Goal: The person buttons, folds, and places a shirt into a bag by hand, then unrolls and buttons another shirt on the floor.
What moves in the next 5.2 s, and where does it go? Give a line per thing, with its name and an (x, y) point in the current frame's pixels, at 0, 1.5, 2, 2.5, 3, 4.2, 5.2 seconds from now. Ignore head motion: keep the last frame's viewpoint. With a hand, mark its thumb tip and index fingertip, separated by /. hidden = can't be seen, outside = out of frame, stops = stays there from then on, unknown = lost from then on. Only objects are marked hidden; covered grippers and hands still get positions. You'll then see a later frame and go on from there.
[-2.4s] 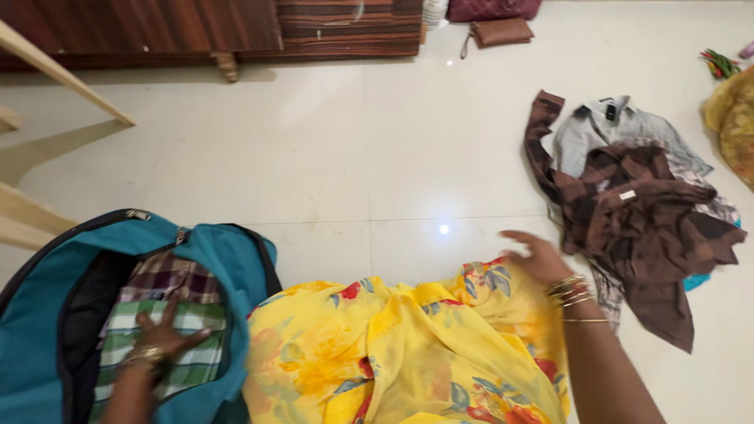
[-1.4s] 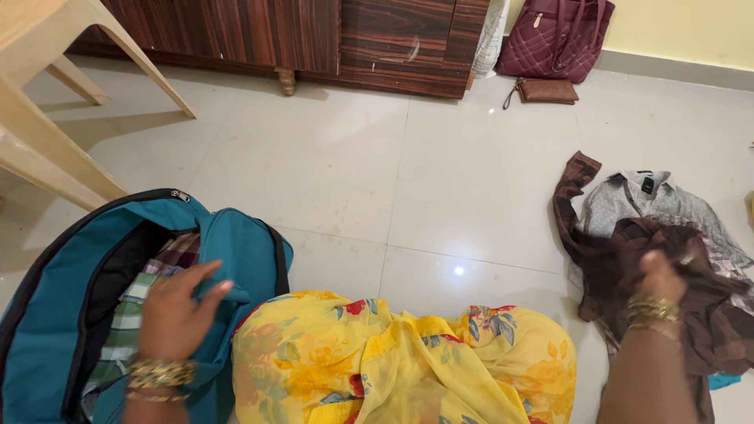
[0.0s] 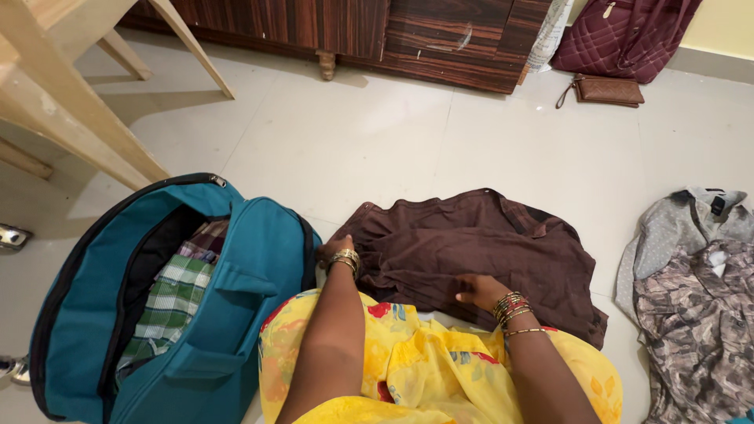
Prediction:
brown plaid shirt: (465, 257) (597, 150) (753, 156) (477, 176) (447, 192) (459, 192) (446, 190)
left hand: (350, 237)/(327, 248) outside outside (468, 176)/(453, 130) (436, 288)/(419, 253) (366, 231)/(349, 225) (383, 218)/(376, 209)

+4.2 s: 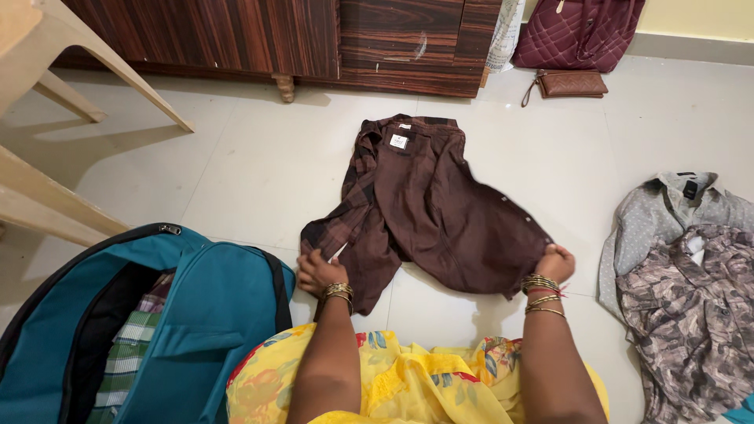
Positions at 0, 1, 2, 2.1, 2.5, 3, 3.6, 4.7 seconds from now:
brown plaid shirt: (424, 212) (413, 212) (394, 237) (394, 240) (397, 249) (394, 244) (397, 262) (404, 263)
left hand: (337, 259)/(319, 255) (354, 243)/(346, 234) (393, 324)/(394, 317) (392, 331)/(393, 323) (399, 311)/(398, 303) (402, 315)/(402, 281) (410, 325)/(402, 318) (403, 276)/(401, 271)
right hand: (547, 241)/(550, 242) (545, 248)/(544, 252) (431, 335)/(427, 328) (432, 341)/(427, 333) (423, 317)/(423, 301) (414, 316)/(408, 277) (418, 325)/(428, 320) (412, 279)/(418, 264)

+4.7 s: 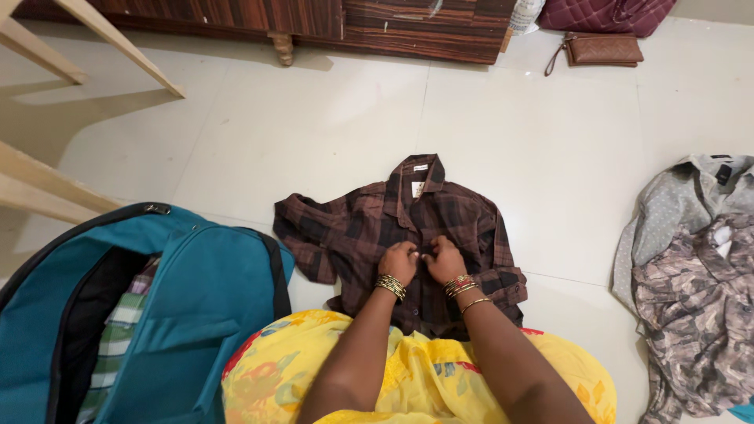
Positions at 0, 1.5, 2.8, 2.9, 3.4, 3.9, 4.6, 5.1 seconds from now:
brown plaid shirt: (418, 241) (422, 259) (426, 274) (425, 277) stops
right hand: (425, 258)/(433, 243) (440, 233)/(443, 230) (444, 253)/(446, 253) (445, 261)/(448, 260) (431, 256)/(434, 253) (430, 256)/(431, 256) (429, 259)/(431, 256) (426, 262)/(432, 257)

